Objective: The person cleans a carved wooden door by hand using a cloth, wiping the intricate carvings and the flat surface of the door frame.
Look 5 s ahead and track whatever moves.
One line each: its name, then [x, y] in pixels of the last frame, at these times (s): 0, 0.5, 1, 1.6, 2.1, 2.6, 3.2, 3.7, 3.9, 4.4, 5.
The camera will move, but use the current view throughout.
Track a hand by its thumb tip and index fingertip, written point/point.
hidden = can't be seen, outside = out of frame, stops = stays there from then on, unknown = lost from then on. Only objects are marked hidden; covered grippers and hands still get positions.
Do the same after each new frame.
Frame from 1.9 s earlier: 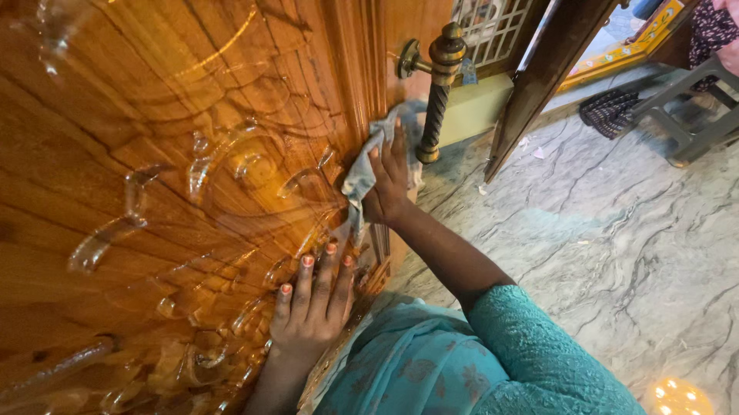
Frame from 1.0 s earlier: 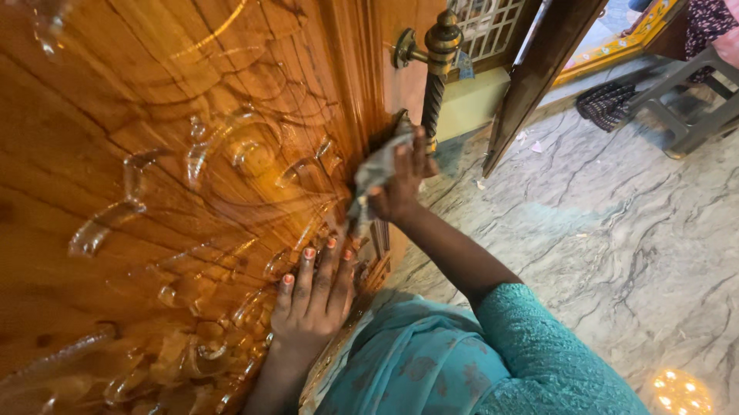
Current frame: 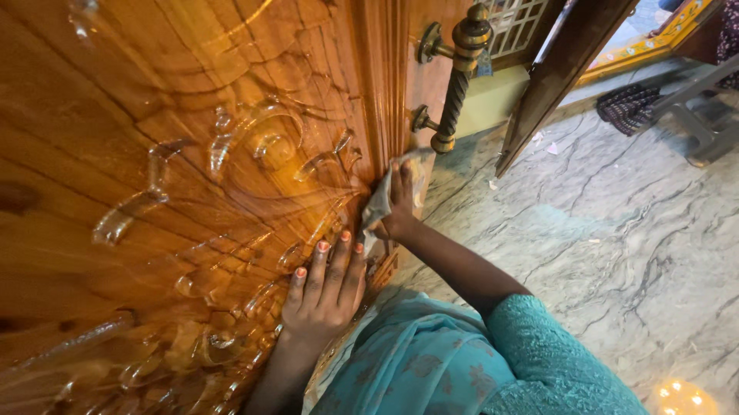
light blue cloth: [390, 196] [387, 134] [389, 172] [385, 159] [382, 127] [391, 186] [387, 131] [394, 160] [392, 185] [386, 148] [365, 154]
left hand: [361, 264]/[356, 239] [358, 268]/[357, 245] [356, 267]/[356, 242] [358, 265]/[357, 240] [361, 266]/[357, 245] [357, 262]/[356, 241] [355, 262]/[350, 239] [356, 262]/[351, 235] [350, 258]/[348, 231] [347, 265]/[344, 236] [347, 275]/[344, 252]
right hand: [371, 224]/[377, 178] [379, 167]/[391, 127] [357, 222]/[373, 168] [357, 199]/[366, 166] [361, 174]/[363, 140] [366, 219]/[370, 181] [357, 190]/[363, 126] [357, 197]/[372, 157] [365, 202]/[377, 175] [365, 175]/[370, 147] [336, 220]/[337, 178]

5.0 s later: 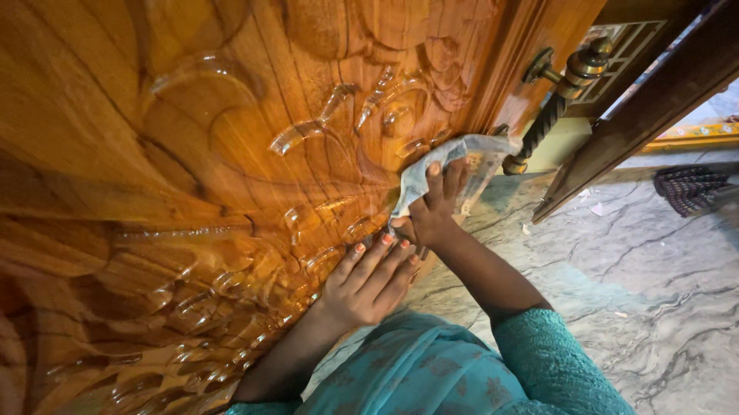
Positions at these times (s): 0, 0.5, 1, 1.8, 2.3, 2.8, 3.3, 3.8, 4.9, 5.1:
light blue cloth: [445, 165] [423, 211] [425, 160] [394, 229] [404, 164] [392, 201] [371, 240] [323, 278] [345, 254] [367, 228]
left hand: [407, 279]/[409, 256] [402, 276]/[407, 255] [401, 272]/[403, 253] [394, 281]/[390, 278] [394, 262]/[390, 251] [351, 301]/[353, 287] [333, 326]/[333, 310] [301, 350]/[300, 340] [305, 346]/[304, 335] [315, 338]/[316, 326]
right hand: [398, 223]/[413, 182] [392, 243]/[398, 228] [380, 219]/[394, 175] [367, 266]/[368, 240] [370, 203]/[392, 165] [355, 230]/[371, 203] [340, 269]/[350, 234] [309, 317]/[299, 292] [334, 289]/[323, 270] [350, 253]/[352, 234]

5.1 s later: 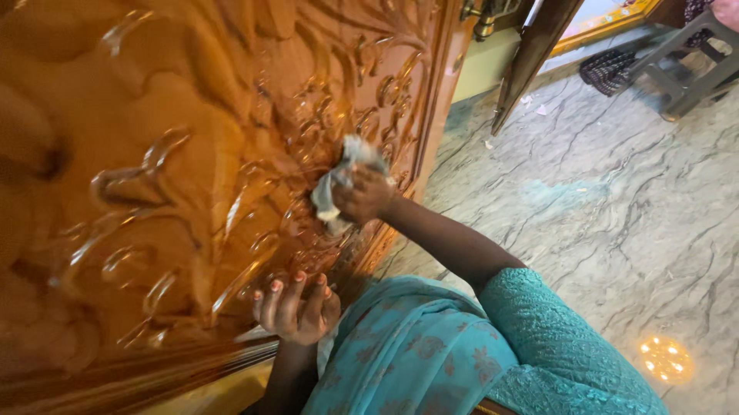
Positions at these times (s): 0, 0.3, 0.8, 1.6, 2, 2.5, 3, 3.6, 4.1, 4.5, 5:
light blue cloth: [343, 179] [380, 132] [358, 132] [356, 186] [325, 157] [338, 176] [339, 200] [309, 145] [352, 145] [345, 129] [300, 176]
left hand: [325, 288]/[322, 277] [322, 245]/[316, 229] [322, 258]/[318, 240] [321, 238]/[317, 224] [318, 251]/[310, 235] [314, 259]/[306, 242] [298, 249]/[291, 238] [261, 272]/[251, 259] [213, 281]/[214, 274] [214, 263]/[212, 256] [253, 271]/[239, 257]
right hand: [333, 208]/[330, 188] [358, 169]/[364, 141] [323, 197]/[336, 146] [341, 231]/[334, 207] [299, 230]/[294, 185] [307, 245]/[301, 204] [321, 241]/[323, 219] [276, 213]/[271, 166] [335, 176]/[337, 158] [332, 162]/[333, 141] [277, 218]/[267, 189]

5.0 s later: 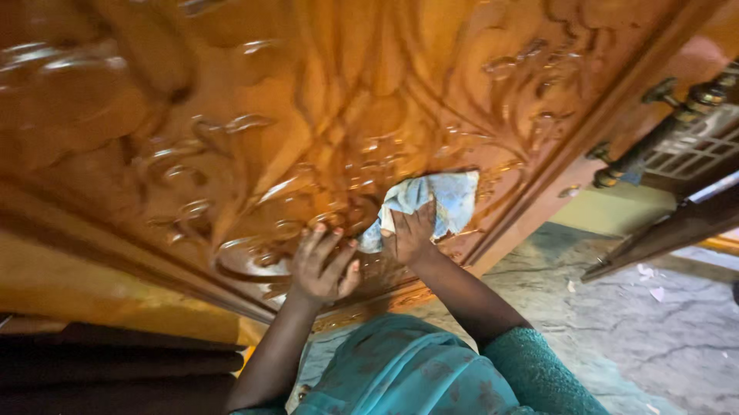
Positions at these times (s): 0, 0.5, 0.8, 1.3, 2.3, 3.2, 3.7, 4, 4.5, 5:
light blue cloth: [425, 205] [341, 226] [291, 244] [209, 262] [148, 272] [206, 306] [120, 273] [148, 258] [261, 251] [287, 247]
left hand: [353, 260]/[353, 242] [317, 280]/[284, 261] [260, 300]/[236, 302] [222, 305]/[173, 293] [217, 254]/[140, 246] [245, 287]/[200, 285] [180, 254]/[100, 250] [186, 244]/[130, 224] [292, 256]/[271, 234] [315, 252]/[302, 229]
right hand: [387, 227]/[391, 201] [309, 260]/[307, 230] [272, 283]/[260, 252] [211, 305]/[185, 278] [286, 266]/[278, 242] [245, 280]/[237, 262] [264, 280]/[258, 261] [273, 305]/[268, 274] [306, 287]/[307, 252] [326, 280]/[330, 245]

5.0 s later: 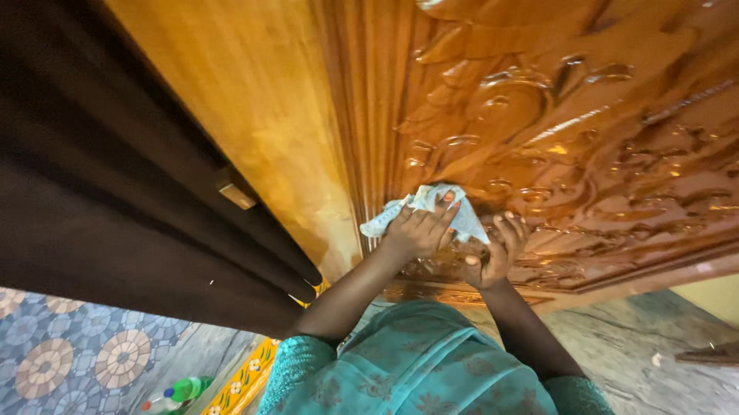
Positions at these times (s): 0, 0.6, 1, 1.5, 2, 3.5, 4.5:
light blue cloth: [430, 211] [525, 215] [603, 216] [689, 225] [644, 215] [411, 204] [398, 187]
left hand: [452, 227]/[455, 201] [545, 232]/[557, 203] [617, 241]/[630, 215] [692, 258]/[724, 234] [646, 247]/[695, 224] [416, 206]/[415, 186] [444, 200]/[421, 169]
right hand: [472, 260]/[485, 229] [552, 280]/[571, 253] [621, 293]/[639, 269] [697, 302]/[709, 279] [664, 272]/[684, 241] [467, 250]/[485, 218] [482, 228]/[520, 210]

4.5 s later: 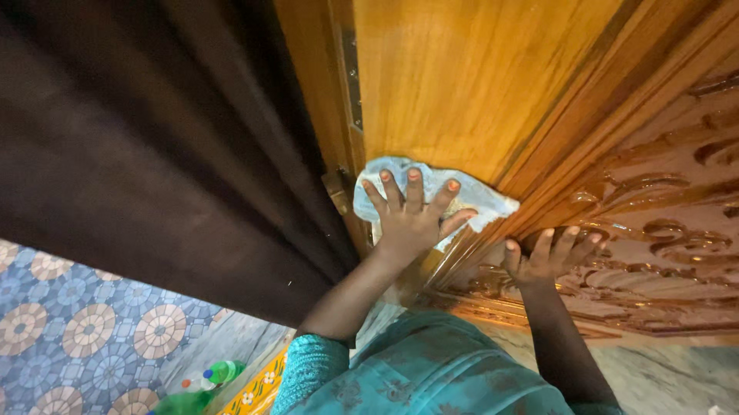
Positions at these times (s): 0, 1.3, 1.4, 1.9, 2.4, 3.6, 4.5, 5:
light blue cloth: [430, 198] [483, 228] [493, 234] [557, 252] [608, 287] outside [606, 247] [628, 252]
left hand: [474, 213]/[453, 182] [500, 247]/[499, 224] [511, 251]/[512, 229] [572, 278]/[582, 253] [580, 265]/[600, 270] [579, 276]/[595, 247] [554, 270]/[564, 256] [571, 280]/[589, 269]
right hand: [510, 244]/[550, 228] [534, 274]/[549, 255] [541, 278]/[556, 262] [592, 302]/[608, 284] [686, 326]/[694, 292] outside [532, 247]/[559, 234] [580, 254]/[609, 238]

